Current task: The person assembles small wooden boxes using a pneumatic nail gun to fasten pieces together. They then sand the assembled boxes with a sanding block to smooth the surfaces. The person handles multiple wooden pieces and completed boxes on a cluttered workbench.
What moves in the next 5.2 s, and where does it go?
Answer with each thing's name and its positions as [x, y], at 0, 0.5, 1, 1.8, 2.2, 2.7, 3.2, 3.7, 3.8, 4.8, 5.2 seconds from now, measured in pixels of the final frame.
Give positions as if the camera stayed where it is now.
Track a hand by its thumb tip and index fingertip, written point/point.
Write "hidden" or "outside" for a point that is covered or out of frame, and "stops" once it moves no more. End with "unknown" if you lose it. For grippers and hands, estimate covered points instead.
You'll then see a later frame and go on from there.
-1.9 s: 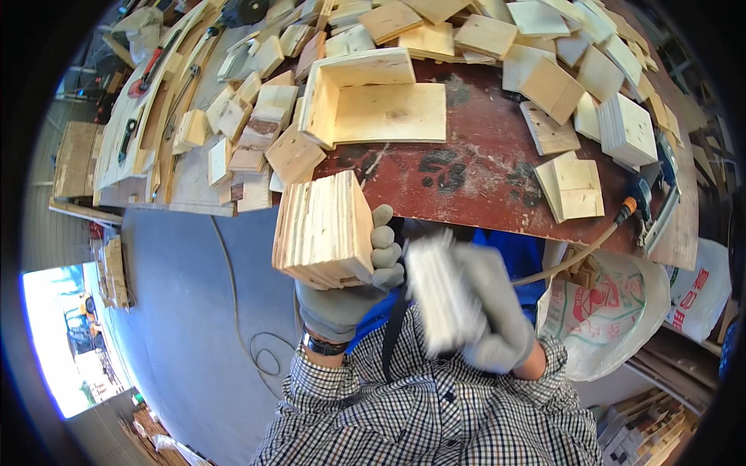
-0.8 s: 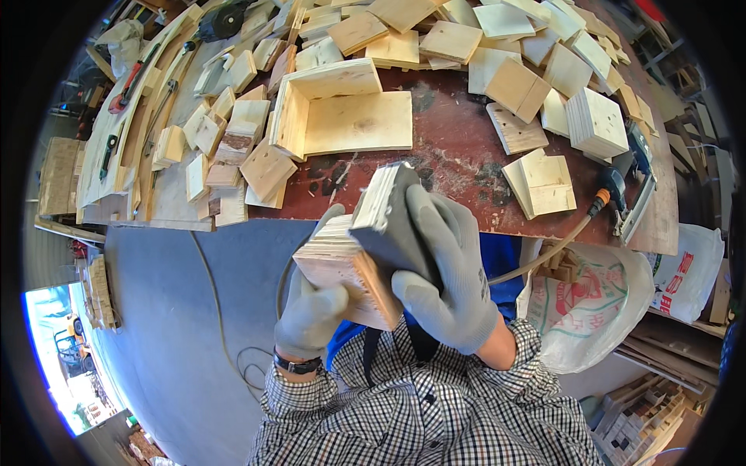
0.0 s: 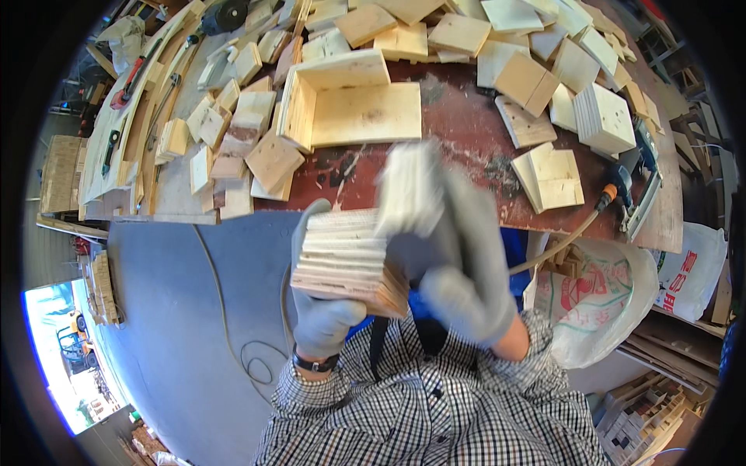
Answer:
layered plywood box block: [347, 262] [343, 281] [329, 271] [316, 238] [360, 272] [380, 263] [357, 237] [368, 216] [342, 212] [406, 225] [404, 229]
dark sanding block: [417, 210] [370, 209] [359, 198] [413, 308] [362, 205] [374, 191] [518, 212] [335, 284] [381, 245] [453, 238] [460, 229]
left hand: [355, 316]/[325, 210] [263, 275]/[337, 228] [300, 276]/[344, 222] [301, 228]/[352, 197] [298, 251]/[341, 216] [311, 233]/[361, 203] [296, 225]/[347, 206] [324, 245]/[361, 211] [316, 233]/[364, 207] [432, 266]/[340, 187] [412, 265]/[345, 186]
right hand: [427, 275]/[445, 171] [394, 288]/[386, 199] [398, 258]/[386, 149] [450, 367]/[426, 270] [393, 272]/[367, 182] [401, 255]/[381, 158] [528, 240]/[524, 174] [364, 325]/[366, 248] [388, 327]/[386, 248] [415, 265]/[456, 207] [425, 260]/[471, 211]

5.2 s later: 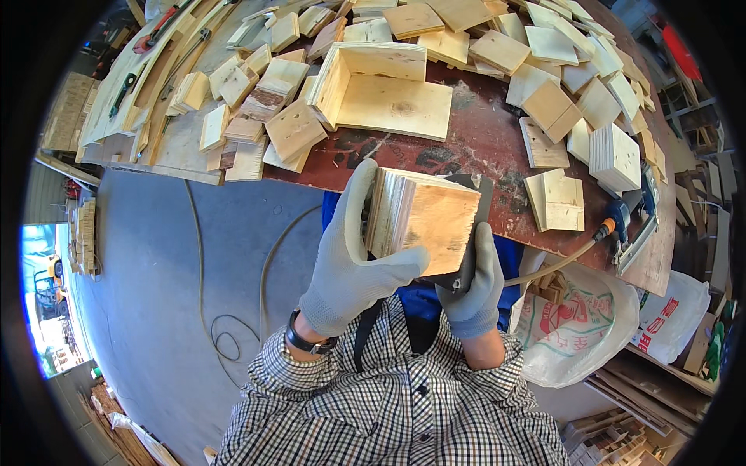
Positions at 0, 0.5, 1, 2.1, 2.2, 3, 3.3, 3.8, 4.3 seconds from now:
layered plywood box block: [422, 221] [418, 215] [417, 208] [385, 213] [385, 213] [400, 227] [353, 238] [365, 244] [362, 217]
dark sanding block: [469, 233] [464, 236] [466, 230] [463, 232] [473, 229] [465, 228] [467, 231] [454, 228] [441, 291]
left hand: [428, 256]/[368, 169] [376, 209]/[378, 166] [379, 213]/[385, 162] [331, 180]/[380, 180] [330, 181]/[382, 183] [317, 176]/[394, 184] [293, 197]/[360, 192] [319, 202]/[369, 195] [330, 216]/[332, 190]
right hand: [428, 257]/[482, 218] [433, 262]/[479, 214] [443, 261]/[481, 208] [482, 232]/[473, 191] [494, 230]/[479, 190] [474, 235]/[472, 184] [494, 245]/[476, 191] [461, 254]/[473, 187] [442, 341]/[446, 265]

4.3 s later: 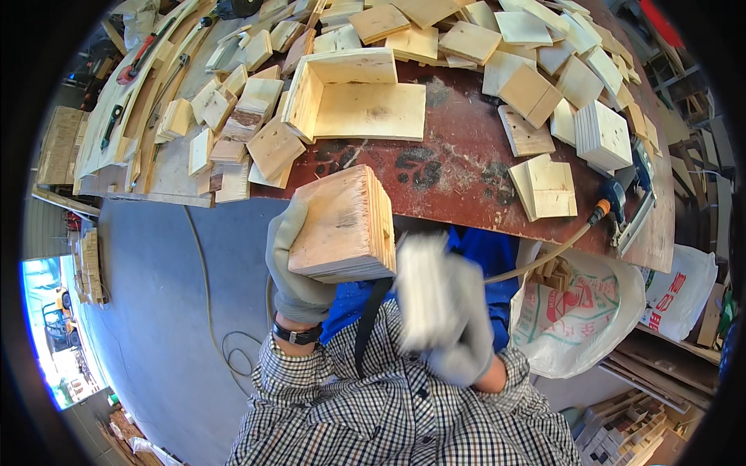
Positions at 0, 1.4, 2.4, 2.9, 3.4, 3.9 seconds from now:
layered plywood box block: [343, 225] [363, 208] [345, 232] [326, 207] [372, 214] [348, 194]
dark sanding block: [425, 291] [445, 209] [368, 192] [374, 230] [440, 199] [384, 219]
left hand: [312, 228]/[311, 202] [319, 215]/[361, 191] [348, 240]/[352, 209] [351, 249]/[341, 221] [327, 235]/[377, 206] [316, 222]/[374, 204]
right hand: [431, 342]/[428, 265] [433, 281]/[457, 200] [385, 257]/[394, 173] [388, 277]/[399, 203] [448, 228]/[457, 160] [384, 270]/[401, 213]

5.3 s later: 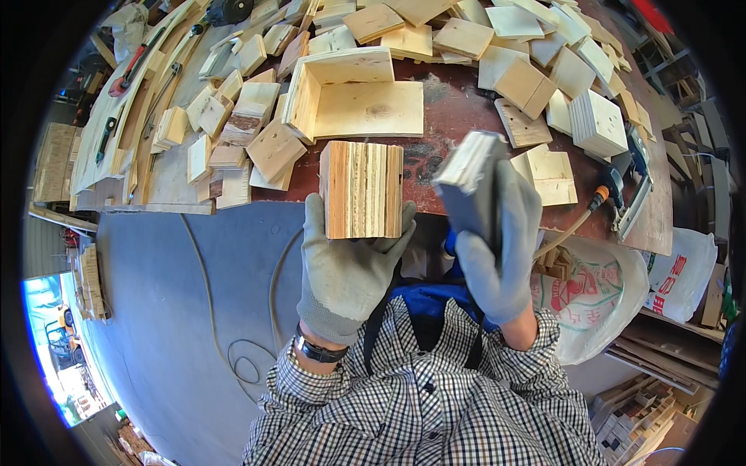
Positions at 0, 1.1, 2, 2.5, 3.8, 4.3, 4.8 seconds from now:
layered plywood box block: [362, 190] [383, 236] [385, 264] [361, 238] hidden hidden hidden
dark sanding block: [472, 192] [432, 223] [475, 136] [473, 150] [483, 166] stops
left hand: [306, 199]/[367, 177] [411, 262]/[362, 201] [378, 308]/[352, 218] [353, 282]/[320, 194] [383, 128]/[369, 90] [429, 195]/[435, 152] [428, 194]/[433, 150]
right hand: [462, 243]/[495, 174] [440, 282]/[459, 192] [468, 166]/[488, 121] [463, 174]/[484, 130] [539, 296]/[547, 282] [553, 324]/[551, 319] [518, 199]/[545, 144]

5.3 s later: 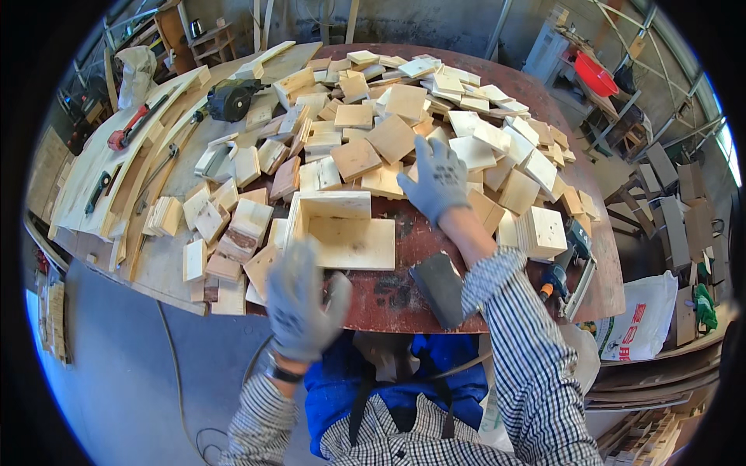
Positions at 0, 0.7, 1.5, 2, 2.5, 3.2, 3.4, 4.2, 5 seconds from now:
tan plywood square: [390, 137] [400, 130] [406, 172] [399, 139] [405, 142] stops
pale plywood square: [472, 153] [472, 153] [472, 153] [472, 153] [472, 153] [472, 151] [483, 129] [484, 135] [353, 256]
left hand: [333, 278]/[310, 243] [346, 285]/[342, 277] [348, 285]/[343, 272] [343, 285]/[340, 274] [341, 287]/[340, 275] [343, 285]/[342, 274] [342, 286]/[340, 274] [344, 286]/[338, 270] [314, 270]/[297, 229]
right hand: [401, 177]/[418, 139] [395, 157]/[418, 129] [431, 196]/[410, 167] [418, 149]/[431, 121] [497, 119]/[495, 108] [482, 175]/[472, 136] [484, 152]/[486, 111] [485, 168]/[493, 121] [371, 294]/[381, 243]

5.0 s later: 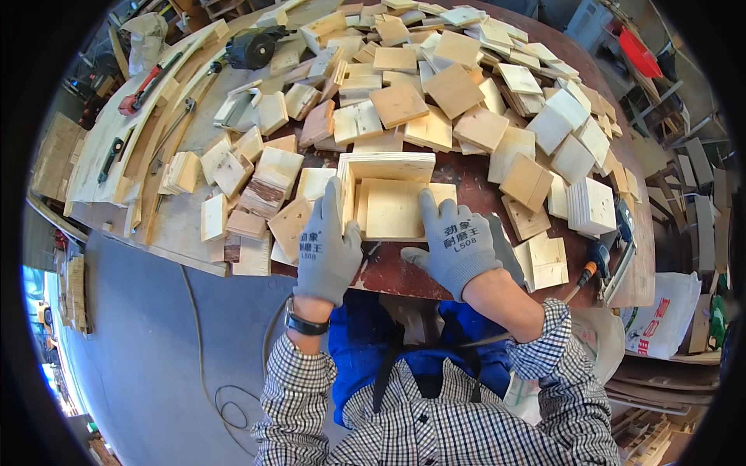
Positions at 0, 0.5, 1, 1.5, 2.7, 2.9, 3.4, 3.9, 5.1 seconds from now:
pale plywood square: [394, 211] [391, 219] [391, 220] [377, 214] [377, 222] [381, 222] [381, 224] [380, 226] hidden
pale plywood square: [568, 108] [568, 108] [568, 108] [568, 108] [568, 108] [568, 108] [568, 108] [563, 104] [396, 224]
three-sided wooden corner jig: [390, 196] [406, 212] stops
left hand: [348, 225]/[331, 179] [378, 259]/[369, 225] [368, 253]/[365, 219] [369, 255]/[362, 223] [368, 254]/[356, 227] [372, 256]/[359, 228] [371, 258]/[359, 228] [372, 259]/[359, 230] [383, 251]/[344, 195]
right hand: [410, 254]/[424, 198] [401, 254]/[413, 214] [414, 257]/[431, 207] [401, 251]/[394, 211] [538, 145]/[543, 112] [575, 116]/[583, 89] [576, 123]/[593, 103] [550, 118]/[565, 90] [410, 257]/[394, 197]

